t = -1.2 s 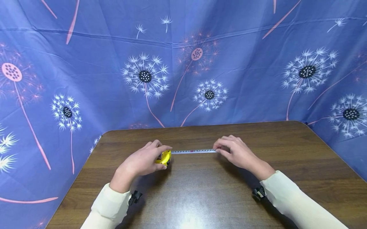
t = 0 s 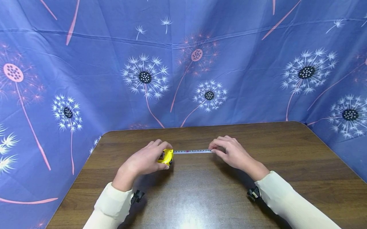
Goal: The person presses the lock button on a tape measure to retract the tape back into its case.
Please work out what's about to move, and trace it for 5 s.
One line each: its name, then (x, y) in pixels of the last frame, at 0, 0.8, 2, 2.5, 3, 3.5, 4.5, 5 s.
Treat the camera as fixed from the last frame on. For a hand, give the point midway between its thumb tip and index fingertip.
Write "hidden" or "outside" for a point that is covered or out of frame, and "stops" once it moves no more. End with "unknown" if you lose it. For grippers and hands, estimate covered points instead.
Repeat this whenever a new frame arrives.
yellow tape measure: (166, 157) (168, 157) (172, 157) (173, 156) (176, 157) (176, 157) (179, 158) (181, 158)
left hand: (173, 160) (175, 160) (178, 160) (180, 160) (182, 160) (184, 160) (186, 161) (188, 162)
right hand: (215, 151) (213, 151) (207, 152) (206, 153) (203, 153) (201, 153) (198, 154) (196, 155)

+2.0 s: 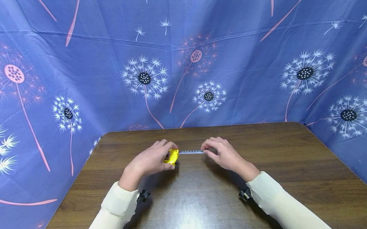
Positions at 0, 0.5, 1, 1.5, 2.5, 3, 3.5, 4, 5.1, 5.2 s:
yellow tape measure: (171, 157) (173, 157) (175, 158) (176, 158) (178, 158) (180, 159) (181, 160) (181, 160) (177, 160) (176, 160)
left hand: (178, 160) (179, 160) (182, 161) (183, 161) (185, 161) (187, 162) (188, 163) (188, 163) (184, 163) (183, 163)
right hand: (207, 153) (205, 153) (202, 154) (200, 154) (197, 155) (195, 155) (194, 156) (194, 156) (200, 156) (201, 156)

